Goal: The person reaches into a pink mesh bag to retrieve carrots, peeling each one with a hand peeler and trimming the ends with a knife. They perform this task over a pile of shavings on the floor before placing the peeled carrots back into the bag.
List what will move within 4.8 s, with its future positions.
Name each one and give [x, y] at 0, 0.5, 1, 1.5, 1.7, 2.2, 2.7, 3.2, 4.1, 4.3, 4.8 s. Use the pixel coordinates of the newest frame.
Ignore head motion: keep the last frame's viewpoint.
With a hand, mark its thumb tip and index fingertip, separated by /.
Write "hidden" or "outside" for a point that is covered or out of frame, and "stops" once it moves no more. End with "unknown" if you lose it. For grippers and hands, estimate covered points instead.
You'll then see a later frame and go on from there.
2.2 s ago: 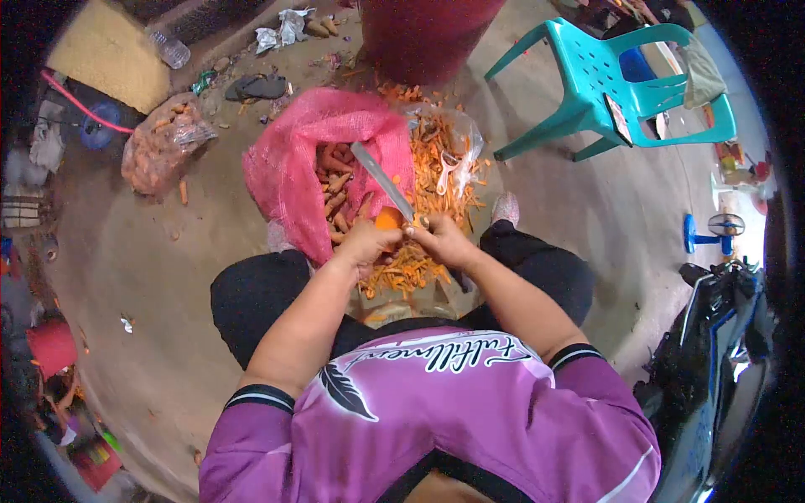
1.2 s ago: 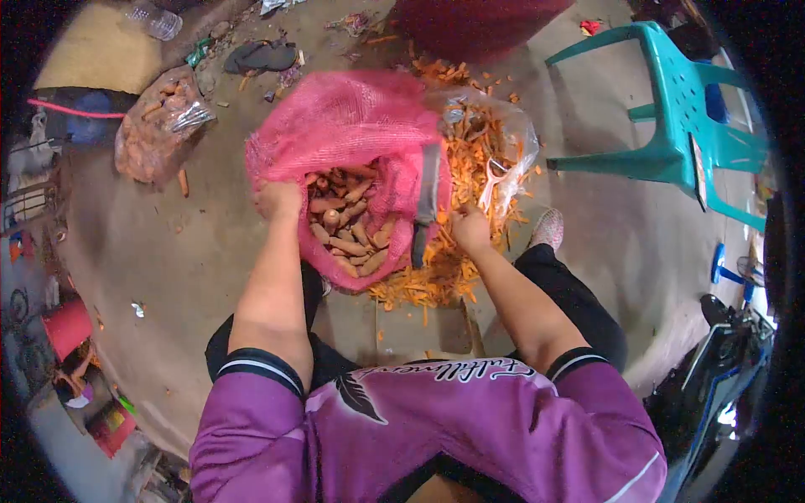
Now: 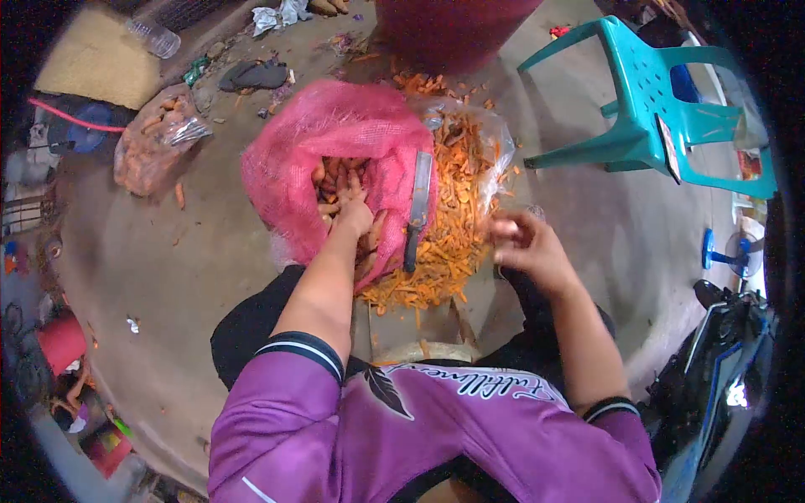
pink Y-shaped peeler: [501, 228] [511, 196] [552, 287] [543, 355] [483, 383] [500, 237] [455, 340] [487, 303] [509, 247] [499, 283] [524, 220]
carrot: hidden [359, 193] [413, 318] [436, 337] [439, 352] [426, 355] [432, 345] [432, 339] [439, 348] [432, 335] [441, 336]
left hand: [365, 210]/[355, 181] [365, 200]/[357, 184] [404, 324]/[433, 286] [429, 324]/[456, 331] [433, 344]/[466, 349] [418, 328]/[450, 340] [426, 329]/[452, 333] [427, 317]/[454, 318] [435, 325]/[457, 336] [425, 309]/[452, 319] [435, 314]/[457, 326]
right hand: [498, 237]/[502, 226] [521, 194]/[511, 192] [563, 272]/[543, 262] [568, 344]/[538, 329] [511, 372]/[490, 366] [497, 219]/[496, 222] [459, 317]/[457, 313] [494, 282]/[488, 278] [514, 223]/[508, 228] [505, 262]/[501, 266] [523, 195]/[520, 201]

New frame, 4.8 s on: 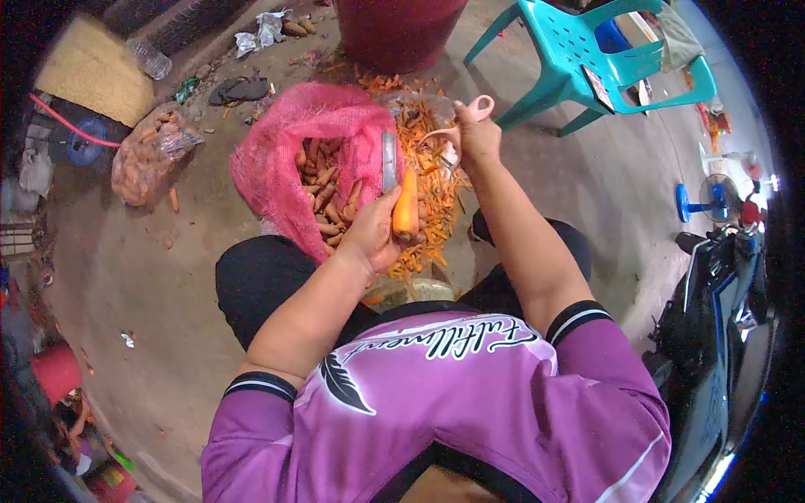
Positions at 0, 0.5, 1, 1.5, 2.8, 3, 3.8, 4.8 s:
pink Y-shaped peeler: [459, 128] [437, 141] [444, 141] [433, 152] [494, 151] [474, 213] [500, 180] [494, 180]
carrot: [406, 206] [404, 214] [406, 209] [404, 212] [428, 239] [430, 238] [448, 274] [444, 269]
left hand: [397, 185]/[418, 195] [398, 188]/[416, 197] [397, 182]/[421, 193] [395, 179]/[421, 188] [421, 212]/[448, 220] [423, 218]/[447, 222] [446, 253]/[467, 256] [446, 247]/[457, 249]
right hand: [450, 106]/[453, 116] [432, 119]/[435, 129] [441, 119]/[442, 125] [428, 126]/[432, 134] [501, 127]/[497, 133] [487, 186]/[480, 186] [516, 163]/[508, 167] [514, 159]/[504, 160]

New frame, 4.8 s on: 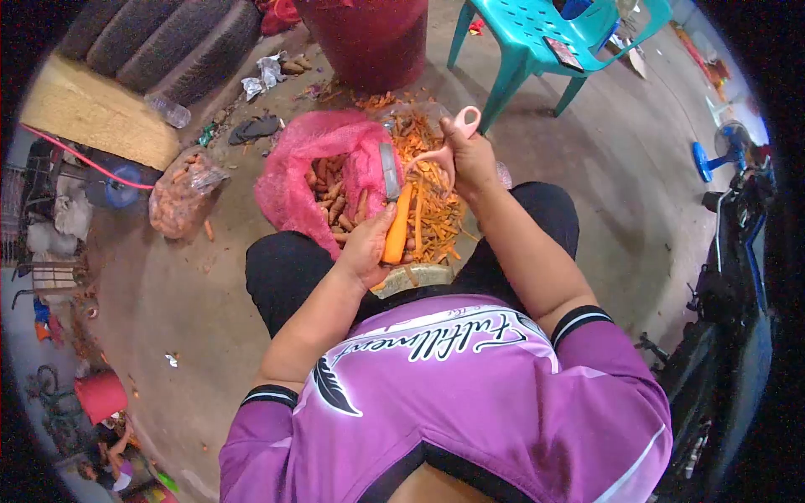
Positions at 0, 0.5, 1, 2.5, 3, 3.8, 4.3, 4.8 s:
large knife with black handle: [390, 182] [390, 182] [390, 182] [390, 182] [390, 182] [390, 182] [388, 175] [356, 129]
pink Y-shaped peeler: [445, 151] [417, 127] [399, 125] [412, 108] [386, 145] [395, 151] stops
carrot: [398, 228] [387, 204] [378, 182] [381, 165] [348, 146] [308, 161] [329, 155] [357, 161]
left hand: [392, 207]/[409, 211] [394, 195]/[395, 187] [386, 186]/[380, 175] [388, 172]/[380, 162] [343, 144]/[335, 141] [298, 169]/[305, 164] [328, 162]/[335, 149] [372, 167]/[359, 160]
right hand: [442, 123]/[441, 129] [409, 107]/[413, 114] [392, 107]/[400, 113] [413, 91]/[411, 99] [384, 149]/[387, 158] [382, 193]/[392, 180] [383, 174]/[390, 168] [367, 160]/[374, 132]

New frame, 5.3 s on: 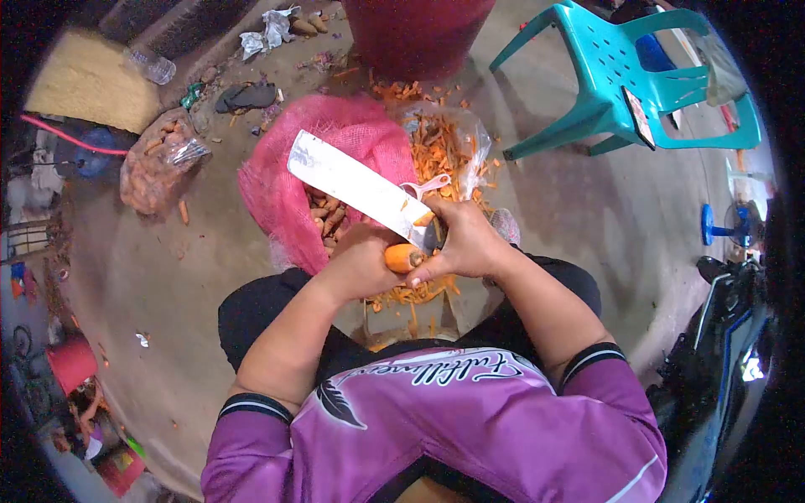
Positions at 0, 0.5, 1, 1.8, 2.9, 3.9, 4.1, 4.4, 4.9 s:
large knife with black handle: [384, 204] [365, 260] [391, 181] [456, 183] [409, 178] stops
pink Y-shaped peeler: [426, 187] [426, 187] [426, 187] [426, 187] [441, 163] [450, 213] [436, 216] [476, 171] [438, 210]
carrot: [401, 258] [402, 284] [395, 238] hidden hidden hidden hidden hidden hidden
carrot: hidden hidden hidden [360, 232] [358, 232] [415, 233] [417, 224] [411, 244] [409, 236]
left hand: [419, 271]/[414, 239] [409, 307]/[408, 277] [416, 258]/[418, 248] [350, 105]/[359, 116] [356, 232]/[353, 235] [405, 226]/[430, 233] [405, 221]/[431, 228] [407, 227]/[426, 236] [402, 220]/[425, 228]
right hand: [412, 284]/[421, 216] [411, 297]/[416, 252] [406, 245]/[413, 216] [445, 193]/[453, 208] [425, 164]/[437, 170] [439, 224]/[441, 222] [419, 223]/[420, 218] [460, 164]/[464, 168] [422, 209]/[429, 211]

